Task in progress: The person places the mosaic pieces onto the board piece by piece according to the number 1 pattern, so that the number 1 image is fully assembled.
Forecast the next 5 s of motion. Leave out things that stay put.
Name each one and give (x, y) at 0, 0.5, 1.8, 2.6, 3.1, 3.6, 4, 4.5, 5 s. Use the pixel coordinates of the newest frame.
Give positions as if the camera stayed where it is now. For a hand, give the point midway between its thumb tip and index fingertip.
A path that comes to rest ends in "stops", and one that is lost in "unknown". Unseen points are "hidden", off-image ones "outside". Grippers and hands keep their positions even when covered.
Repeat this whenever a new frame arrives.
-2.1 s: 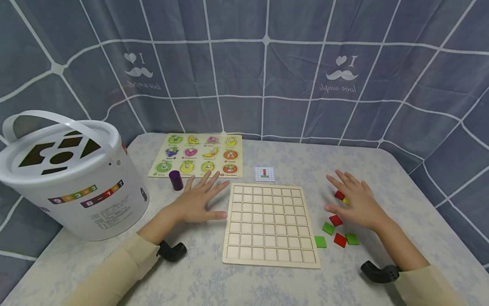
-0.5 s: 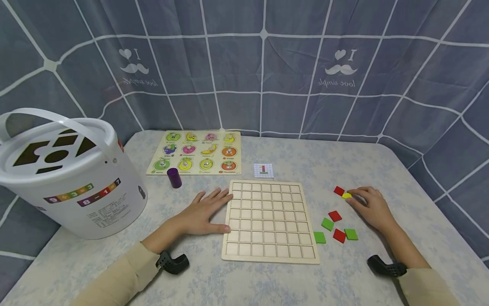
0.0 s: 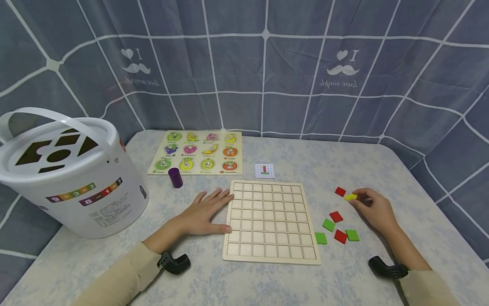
yellow mosaic tile: (351, 197) (351, 195) (322, 200) (295, 200) (278, 196) (265, 193) (258, 192) (257, 194) (257, 196)
right hand: (351, 198) (351, 195) (320, 201) (292, 201) (275, 197) (262, 194) (255, 192) stops

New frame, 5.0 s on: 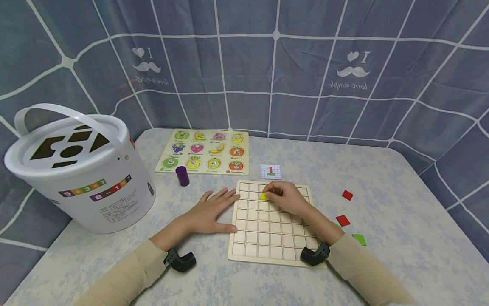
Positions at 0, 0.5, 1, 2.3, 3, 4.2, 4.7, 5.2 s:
right hand: (261, 194) (261, 194) (261, 195) (281, 191) (310, 187) (348, 184) (343, 193) (342, 193)

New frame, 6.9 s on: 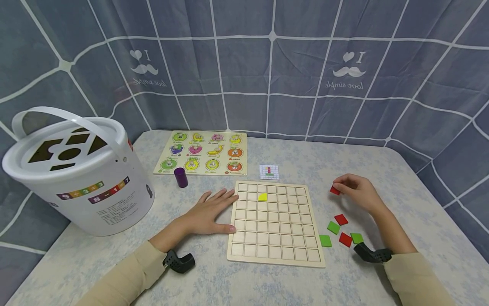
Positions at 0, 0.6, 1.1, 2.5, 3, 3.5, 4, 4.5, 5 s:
red square tile: (335, 190) (321, 190) (306, 188) (273, 196) stops
right hand: (332, 185) (317, 185) (301, 183) (267, 192) (266, 195) (266, 195) (266, 195) (268, 196) (277, 198)

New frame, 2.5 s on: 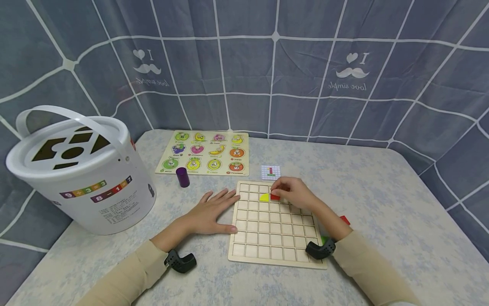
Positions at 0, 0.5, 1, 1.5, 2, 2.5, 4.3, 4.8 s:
right hand: (269, 192) (268, 195) (268, 196) (268, 196) (269, 197) (279, 198) (337, 203) (339, 218)

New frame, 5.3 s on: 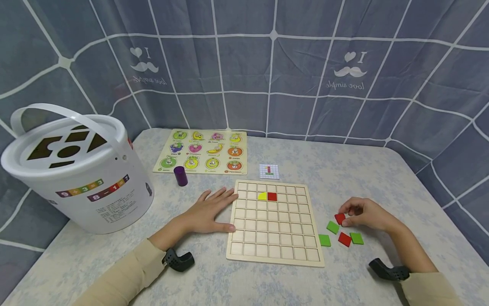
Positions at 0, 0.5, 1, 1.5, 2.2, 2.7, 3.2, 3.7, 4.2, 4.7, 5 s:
red square tile: (340, 218) (342, 217) (337, 208) (326, 208) (310, 206) (296, 202) (281, 203) (273, 204) stops
right hand: (339, 218) (342, 216) (337, 208) (327, 207) (310, 206) (295, 202) (280, 203) (271, 204) stops

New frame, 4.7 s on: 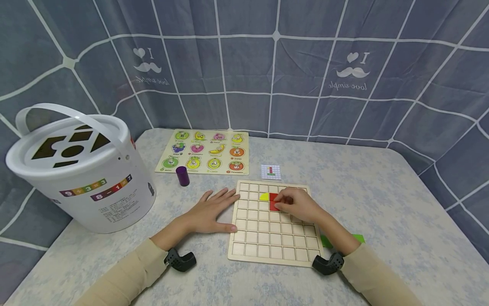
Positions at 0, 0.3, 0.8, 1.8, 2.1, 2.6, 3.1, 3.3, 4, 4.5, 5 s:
right hand: (272, 206) (273, 207) (273, 207) (285, 208) (293, 208) (309, 210) (325, 214) (330, 215) (343, 233) (344, 240) (343, 237)

